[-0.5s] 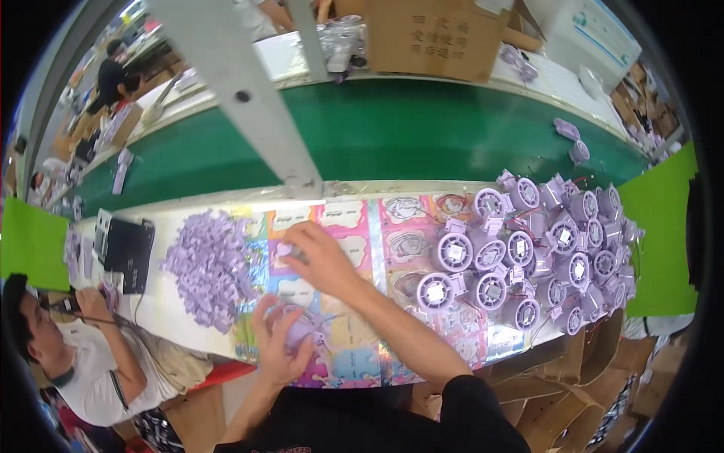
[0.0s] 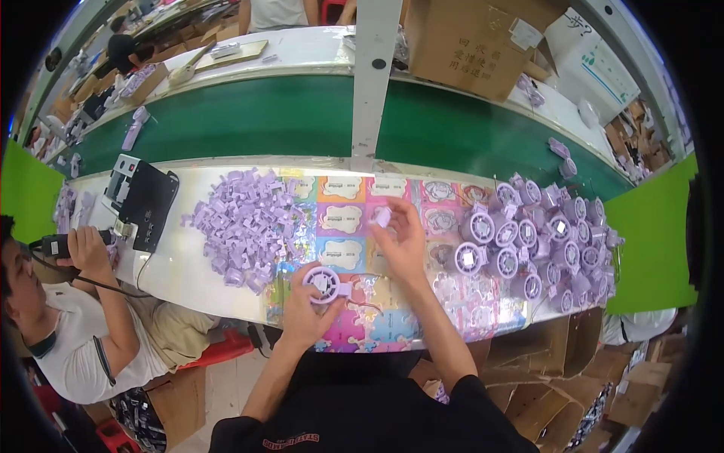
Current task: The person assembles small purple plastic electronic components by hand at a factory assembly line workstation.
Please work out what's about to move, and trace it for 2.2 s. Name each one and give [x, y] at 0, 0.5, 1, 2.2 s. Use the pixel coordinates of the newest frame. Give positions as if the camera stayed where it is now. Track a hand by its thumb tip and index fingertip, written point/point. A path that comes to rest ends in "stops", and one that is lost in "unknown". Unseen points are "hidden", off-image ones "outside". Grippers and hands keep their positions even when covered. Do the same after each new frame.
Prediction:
round purple fan housing with wires: [324, 284] [328, 294] [329, 299] [536, 232]
small purple plastic cover: [382, 215] [349, 300] [349, 299] hidden
left hand: [342, 300]/[320, 286] [341, 303]/[327, 265] [340, 310]/[319, 288] [360, 287]/[363, 272]
right hand: [368, 229]/[380, 204] [354, 310]/[350, 288] [346, 305]/[349, 287] [554, 244]/[563, 237]

